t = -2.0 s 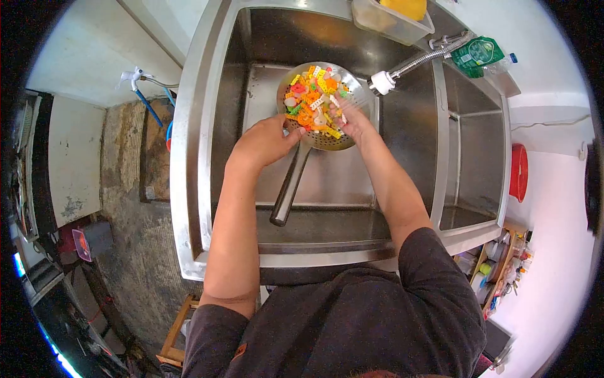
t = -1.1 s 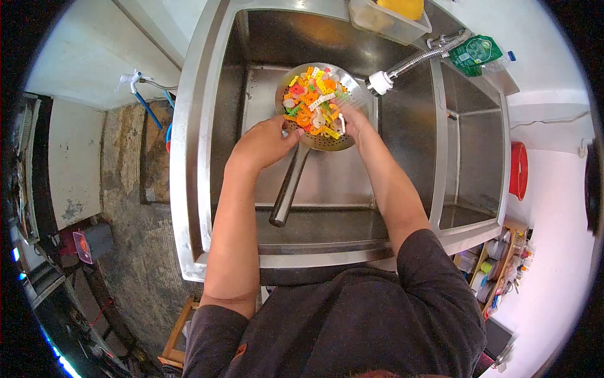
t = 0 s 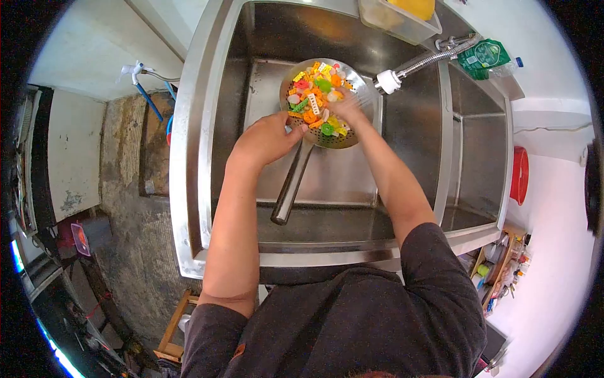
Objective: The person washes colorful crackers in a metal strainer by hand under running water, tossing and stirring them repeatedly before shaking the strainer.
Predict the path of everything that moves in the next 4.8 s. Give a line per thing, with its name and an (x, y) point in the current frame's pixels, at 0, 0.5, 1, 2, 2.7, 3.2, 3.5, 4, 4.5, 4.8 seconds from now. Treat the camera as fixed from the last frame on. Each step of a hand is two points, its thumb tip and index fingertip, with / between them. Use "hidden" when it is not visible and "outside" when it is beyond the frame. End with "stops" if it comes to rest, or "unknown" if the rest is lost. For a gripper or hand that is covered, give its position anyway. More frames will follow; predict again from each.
right hand: (325, 105)/(333, 91) (340, 94)/(338, 97) (338, 94)/(333, 99) (328, 108)/(338, 95) (333, 99)/(339, 84) (316, 113)/(325, 90) (328, 97)/(330, 85) (318, 93)/(323, 77) (332, 99)/(327, 94) (340, 89)/(334, 90)

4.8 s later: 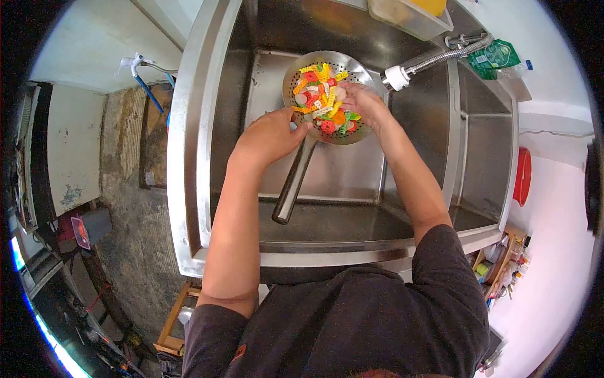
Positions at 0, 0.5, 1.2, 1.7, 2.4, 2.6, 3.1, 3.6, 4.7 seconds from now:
right hand: (346, 83)/(339, 84) (328, 112)/(325, 88) (330, 88)/(341, 81) (330, 94)/(330, 91) (338, 91)/(334, 91) (339, 91)/(340, 94) (318, 114)/(309, 101) (305, 104)/(301, 78) (337, 90)/(336, 93)

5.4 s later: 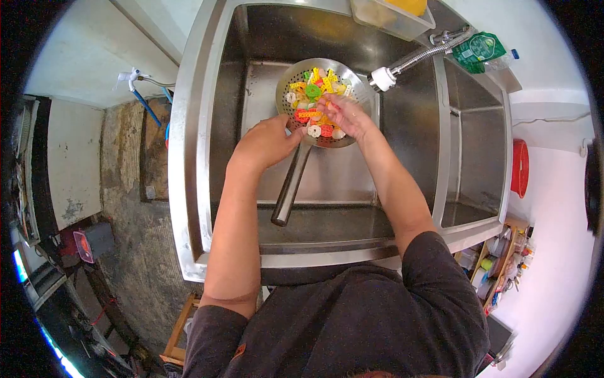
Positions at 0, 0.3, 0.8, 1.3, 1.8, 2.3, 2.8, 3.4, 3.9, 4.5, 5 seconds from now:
right hand: (332, 93)/(326, 95) (336, 91)/(329, 100) (317, 98)/(318, 92) (314, 100)/(315, 86) (319, 102)/(314, 94) (306, 109)/(303, 97) (320, 99)/(317, 88) (320, 96)/(320, 85) (337, 97)/(330, 95) (332, 89)/(330, 91) (303, 116)/(304, 90)

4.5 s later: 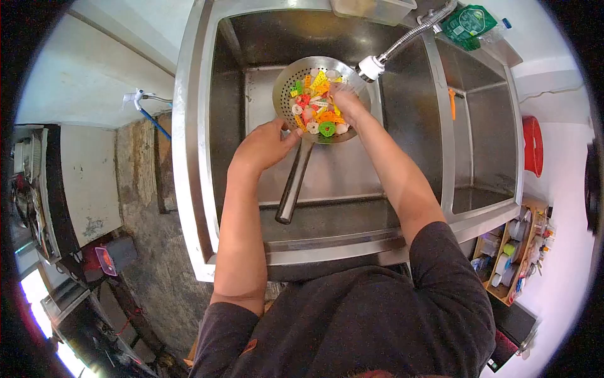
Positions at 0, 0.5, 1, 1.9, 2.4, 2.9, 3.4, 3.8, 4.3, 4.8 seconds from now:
right hand: (327, 85)/(325, 87) (302, 115)/(299, 89) (301, 111)/(295, 90) (328, 126)/(334, 95) (325, 110)/(328, 84) (328, 101)/(333, 90) (310, 101)/(327, 76) (327, 92)/(328, 90) (339, 85)/(328, 87) (329, 91)/(326, 93)

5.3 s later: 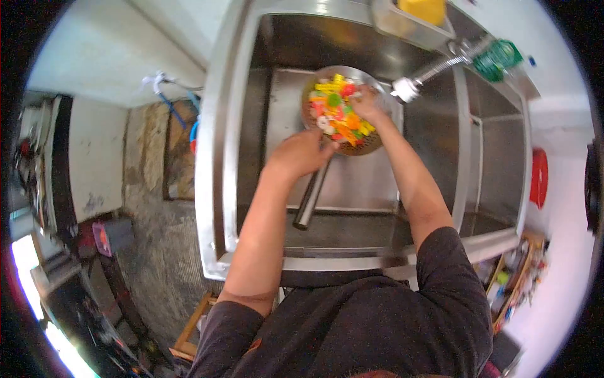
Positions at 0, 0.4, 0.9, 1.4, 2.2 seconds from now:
metal strainer with long handle: (344, 111) (331, 121) (339, 118) stops
pile of colorful crackers: (339, 111) (344, 107) (333, 108) (339, 116) (327, 110)
left hand: (337, 145)/(317, 141) (334, 163)/(324, 158) (336, 172)/(331, 159) (340, 167)/(346, 154) (325, 205)/(313, 200)
right hand: (348, 97)/(359, 89) (342, 98)/(347, 83) (336, 121)/(340, 99) (349, 104)/(345, 96) (367, 111)/(362, 96)

